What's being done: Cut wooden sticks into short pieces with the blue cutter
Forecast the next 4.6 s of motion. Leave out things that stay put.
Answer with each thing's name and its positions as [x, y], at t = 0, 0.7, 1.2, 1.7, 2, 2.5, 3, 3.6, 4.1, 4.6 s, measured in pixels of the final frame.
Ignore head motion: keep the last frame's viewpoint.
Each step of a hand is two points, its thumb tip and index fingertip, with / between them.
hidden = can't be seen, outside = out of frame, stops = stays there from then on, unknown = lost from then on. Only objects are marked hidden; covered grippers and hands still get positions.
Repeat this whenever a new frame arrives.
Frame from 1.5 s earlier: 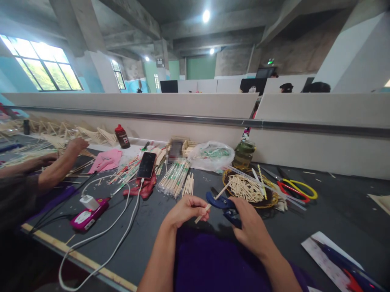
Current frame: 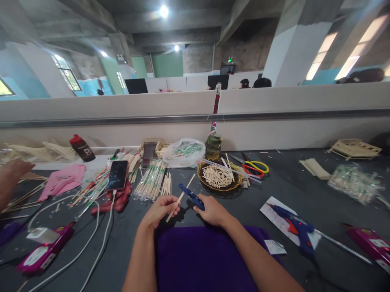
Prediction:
blue cutter: [194, 199] [194, 197] [195, 197] [192, 202] [193, 213] [193, 214] [193, 214] [195, 214] [207, 206] [198, 216]
wooden stick: [177, 203] [178, 202] [178, 202] [163, 194] [163, 187] [162, 184] [163, 185] [174, 190] [174, 191] hidden
short wooden stick piece: hidden hidden hidden [193, 193] [193, 193] [189, 198] [213, 169] hidden hidden hidden
left hand: [181, 205]/[181, 206] [181, 203]/[181, 204] [182, 203]/[182, 205] [167, 190]/[167, 191] [165, 190]/[164, 188] [165, 189]/[166, 186] [168, 188]/[168, 186] [176, 189]/[178, 189] [176, 192]/[177, 192] unknown
right hand: [196, 209]/[199, 207] [197, 208]/[198, 207] [198, 207]/[198, 206] [196, 215]/[197, 204] [192, 225]/[196, 209] [194, 195]/[193, 199] [215, 168]/[214, 169] [203, 238]/[202, 204] [214, 219]/[214, 210] [203, 230]/[205, 213]

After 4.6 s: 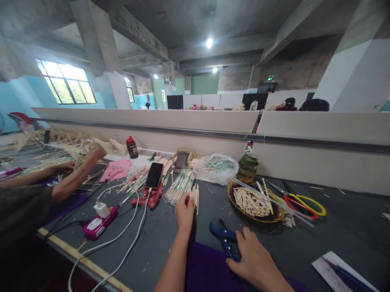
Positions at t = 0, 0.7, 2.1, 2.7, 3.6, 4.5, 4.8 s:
bunch of cut wooden sticks: [196, 197] [198, 193] [207, 192] [210, 202] [212, 200] [198, 196] [199, 199]
right hand: [233, 256]/[235, 237] [239, 188]/[233, 183] [211, 194]/[211, 183] [205, 197]/[203, 194] [207, 199]/[206, 192] [213, 196]/[210, 191] [215, 195]/[212, 191]

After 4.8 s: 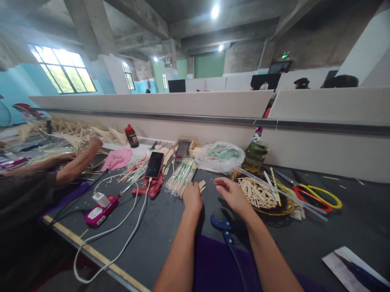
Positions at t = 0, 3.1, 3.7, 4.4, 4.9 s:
bunch of cut wooden sticks: [200, 188] [197, 194] [199, 191] [207, 193] [204, 192]

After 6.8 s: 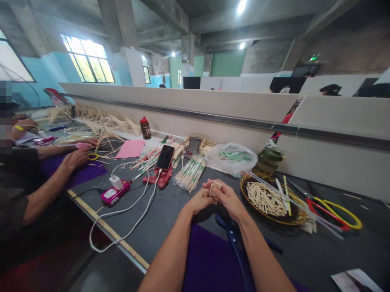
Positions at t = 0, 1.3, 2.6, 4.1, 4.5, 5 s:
bunch of cut wooden sticks: [214, 190] [217, 191] [214, 191] [227, 183] [229, 183] [230, 186]
left hand: [222, 201]/[221, 199] [224, 203]/[225, 188] [222, 203]/[222, 189] [230, 192]/[224, 200] [231, 191]/[228, 198] [228, 195]/[228, 200]
right hand: [213, 188]/[207, 184] [215, 189]/[209, 190] [214, 188]/[208, 190] [232, 177]/[227, 180] [229, 178]/[227, 183] [230, 178]/[231, 183]

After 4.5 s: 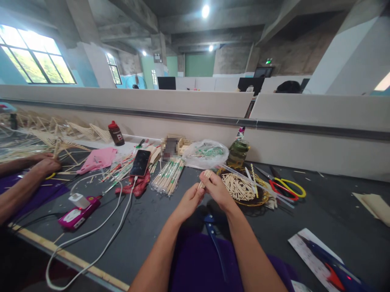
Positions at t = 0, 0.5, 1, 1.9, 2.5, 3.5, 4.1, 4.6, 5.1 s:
bunch of cut wooden sticks: [204, 180] [206, 182] [188, 185] [192, 191] stops
left hand: [204, 188]/[204, 195] [203, 192]/[204, 196] [187, 192]/[186, 194] [189, 194]/[187, 192] [175, 180]/[173, 178] [171, 178]/[168, 178] [158, 176]/[159, 178] [167, 184]/[163, 184] [162, 181]/[162, 182]
right hand: [201, 175]/[201, 181] [203, 175]/[205, 180] [216, 173]/[216, 171] [227, 170]/[225, 168] [231, 169]/[228, 166] [229, 170]/[224, 168] [228, 170]/[223, 168] [227, 171]/[221, 170] [224, 173]/[218, 172]

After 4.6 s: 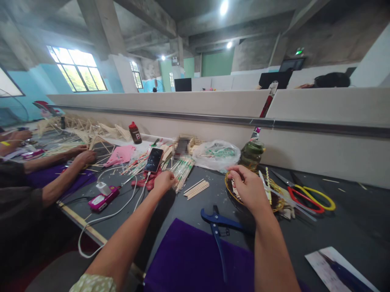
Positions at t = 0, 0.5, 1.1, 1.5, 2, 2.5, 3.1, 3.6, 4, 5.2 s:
pair of long wooden chopsticks: hidden [174, 177] [167, 175] [160, 170] [209, 181] [209, 179] [205, 176] [195, 172] [192, 172] [192, 176]
clear chopstick wrapper with green print: hidden [174, 177] [167, 175] [162, 172] [209, 190] [208, 189] [208, 187] [206, 181] [204, 177] [212, 153]
left hand: [176, 181]/[173, 180] [172, 178]/[172, 179] [162, 175]/[162, 177] [150, 151]/[148, 150] [215, 172]/[217, 169] [210, 178]/[214, 180] [209, 181]/[210, 183] [191, 169]/[194, 169] [176, 167]/[178, 168] [179, 166]/[183, 169]
right hand: [233, 172]/[227, 170] [230, 173]/[224, 172] [227, 174]/[221, 173] [218, 175]/[213, 174] [214, 182]/[209, 180] [211, 182]/[208, 188] [210, 188]/[206, 187] [213, 186]/[210, 186] [223, 182]/[222, 184] [217, 154]/[216, 155]

